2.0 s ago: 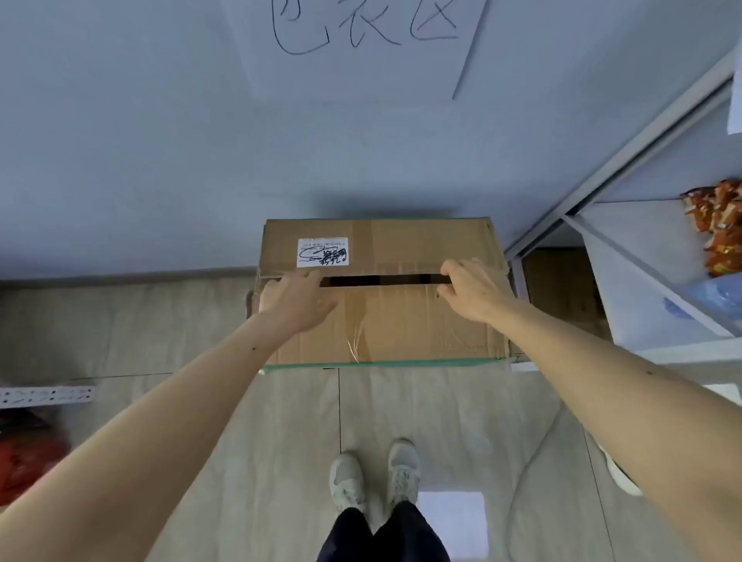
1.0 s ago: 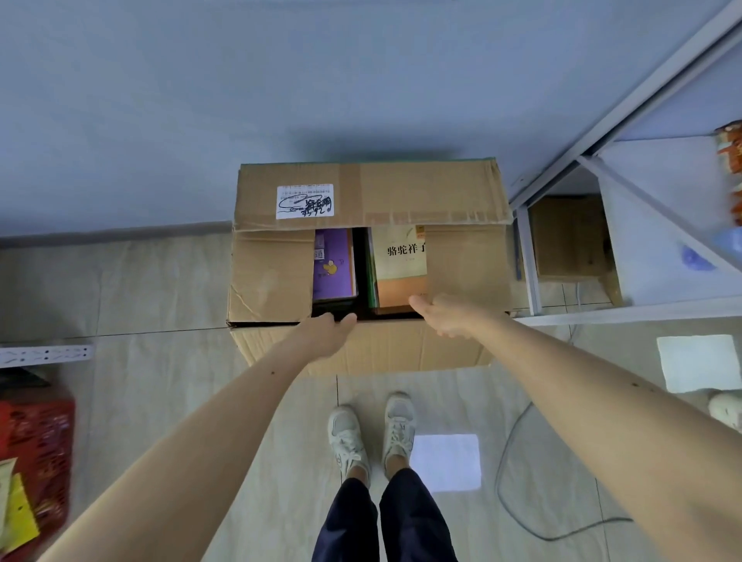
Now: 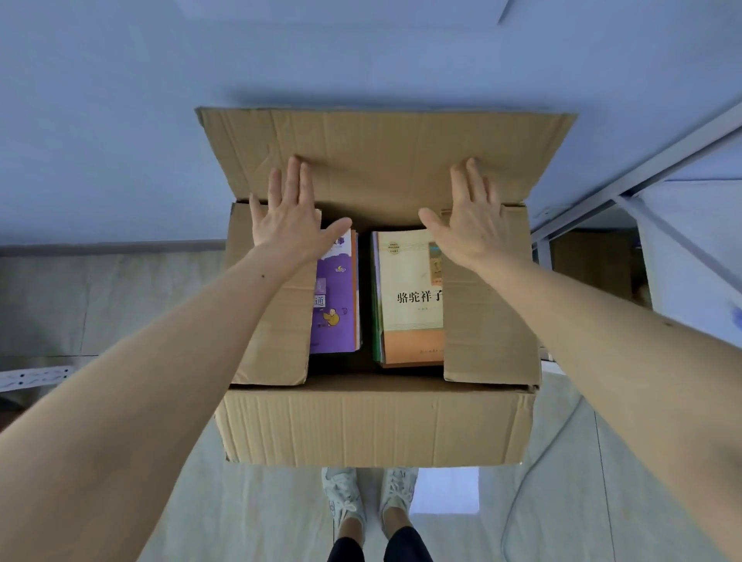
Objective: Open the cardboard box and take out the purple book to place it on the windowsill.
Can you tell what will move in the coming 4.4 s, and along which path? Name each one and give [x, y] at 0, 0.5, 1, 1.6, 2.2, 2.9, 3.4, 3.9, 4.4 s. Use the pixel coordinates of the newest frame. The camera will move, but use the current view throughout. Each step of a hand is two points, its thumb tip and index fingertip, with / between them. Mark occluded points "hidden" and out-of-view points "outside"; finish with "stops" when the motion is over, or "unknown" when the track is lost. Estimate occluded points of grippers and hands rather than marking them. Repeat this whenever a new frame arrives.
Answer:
brown cardboard box: [380, 290] [375, 293] [369, 307] [372, 304] [368, 306] [368, 306] [368, 306] [368, 306] hidden
book stack with purple cover: [334, 292] [334, 292] [334, 292] [334, 292] [307, 293] [326, 297] [247, 264] hidden hidden
left hand: [348, 221]/[300, 169] [361, 293]/[334, 278] [303, 345]/[263, 281] [273, 376]/[243, 313] [300, 328]/[261, 306] [330, 331]/[312, 328] [266, 320]/[260, 310] unknown
right hand: [425, 211]/[455, 168] [398, 272]/[410, 271] [417, 308]/[480, 271] [454, 345]/[502, 307] [322, 281]/[352, 280] [347, 261]/[361, 280] [254, 177]/[290, 223] unknown

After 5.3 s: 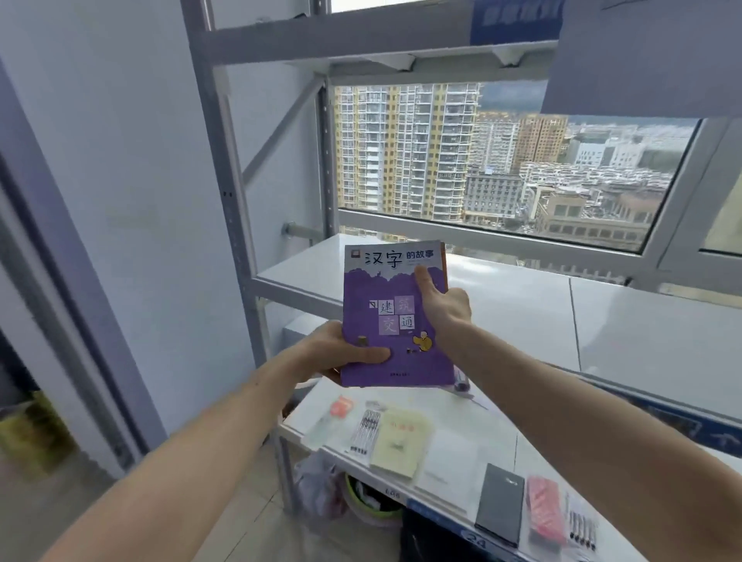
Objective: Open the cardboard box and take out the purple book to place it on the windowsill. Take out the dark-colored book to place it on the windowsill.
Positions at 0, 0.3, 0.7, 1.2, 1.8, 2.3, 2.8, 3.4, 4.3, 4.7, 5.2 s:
book stack with purple cover: [397, 313] [355, 251] [346, 232] [346, 231] [354, 245] [351, 247] stops
left hand: [386, 354]/[378, 345] [342, 279]/[341, 271] [337, 258]/[334, 244] [338, 254]/[341, 239] [343, 244]/[329, 243] [342, 247]/[329, 232] [399, 254]/[399, 243] [616, 437]/[612, 414] unknown
right hand: [417, 259]/[421, 299] [372, 215]/[376, 243] [358, 211]/[363, 218] [350, 204]/[360, 214] [361, 229]/[372, 240] [367, 229]/[379, 246] [438, 260]/[447, 263] [722, 526]/outside unknown

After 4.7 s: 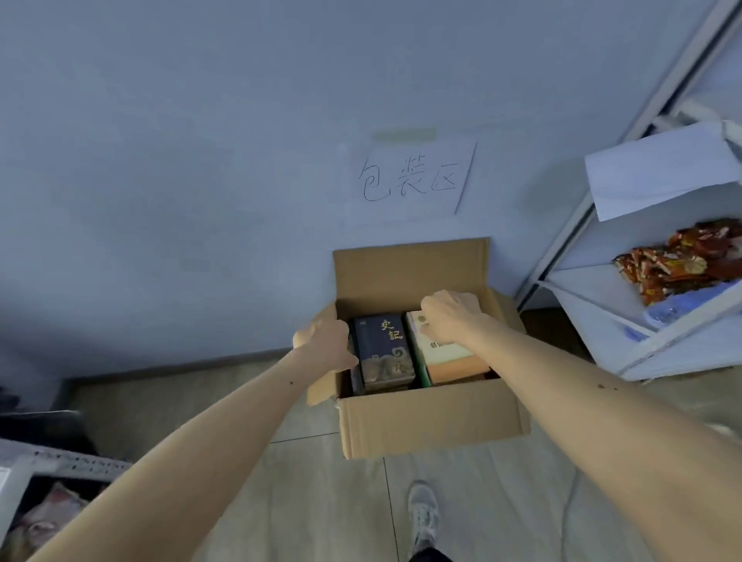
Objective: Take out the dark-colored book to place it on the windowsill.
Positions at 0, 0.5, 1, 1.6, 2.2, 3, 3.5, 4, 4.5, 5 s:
book stack with dark navy cover: [384, 350] [384, 350] [383, 351] [387, 347] [362, 297] hidden hidden hidden hidden hidden
left hand: [354, 355]/[342, 345] [371, 356]/[358, 348] [379, 374]/[366, 364] [386, 364]/[367, 363] [363, 333]/[353, 316] outside unknown
right hand: [430, 319]/[440, 325] [408, 320]/[414, 318] [387, 329]/[403, 331] [390, 322]/[401, 331] [353, 263]/[363, 279] unknown

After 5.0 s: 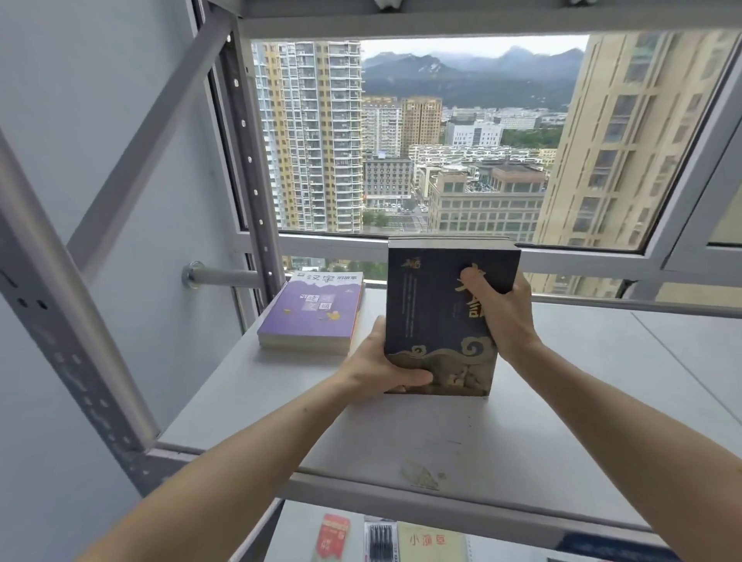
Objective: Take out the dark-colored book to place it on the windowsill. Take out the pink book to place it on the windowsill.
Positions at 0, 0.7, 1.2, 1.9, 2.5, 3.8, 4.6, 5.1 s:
book stack with dark navy cover: [446, 316] [415, 309] [415, 311] [405, 306] stops
left hand: [429, 381]/[409, 331] [400, 321]/[384, 320] [405, 323]/[384, 311] [576, 355]/[556, 330] unknown
right hand: [462, 268]/[469, 260] [406, 268]/[417, 295] [411, 270]/[446, 281] [644, 364]/[658, 358] unknown

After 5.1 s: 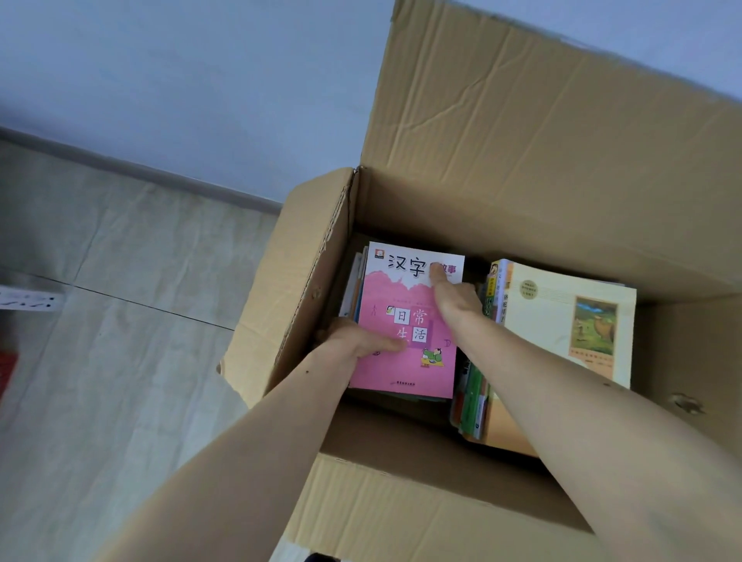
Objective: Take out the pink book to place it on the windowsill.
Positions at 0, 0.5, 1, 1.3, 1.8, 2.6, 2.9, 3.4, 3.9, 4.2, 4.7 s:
book stack with pink cover: [407, 321] [417, 323] [442, 296] [374, 223] hidden hidden hidden hidden hidden hidden hidden
left hand: [406, 346]/[373, 333] [417, 354]/[387, 343] [443, 341]/[397, 321] unknown
right hand: [437, 260]/[450, 288] [441, 259]/[443, 286] [457, 180]/[445, 231] unknown

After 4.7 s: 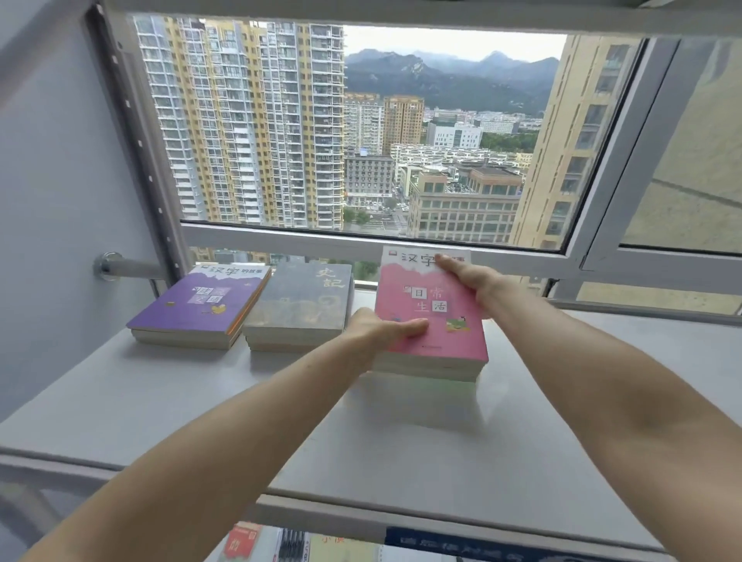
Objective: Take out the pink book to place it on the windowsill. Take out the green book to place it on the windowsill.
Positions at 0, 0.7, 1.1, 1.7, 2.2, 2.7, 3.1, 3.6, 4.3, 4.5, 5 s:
book stack with pink cover: [430, 311] [409, 304] [408, 303] [406, 293] hidden hidden hidden hidden hidden hidden hidden
left hand: [430, 325]/[405, 325] [403, 324]/[379, 306] [408, 322]/[379, 303] [549, 354]/[525, 328] unknown
right hand: [426, 257]/[434, 282] [400, 268]/[413, 290] [411, 266]/[436, 287] [629, 406]/[662, 418] unknown

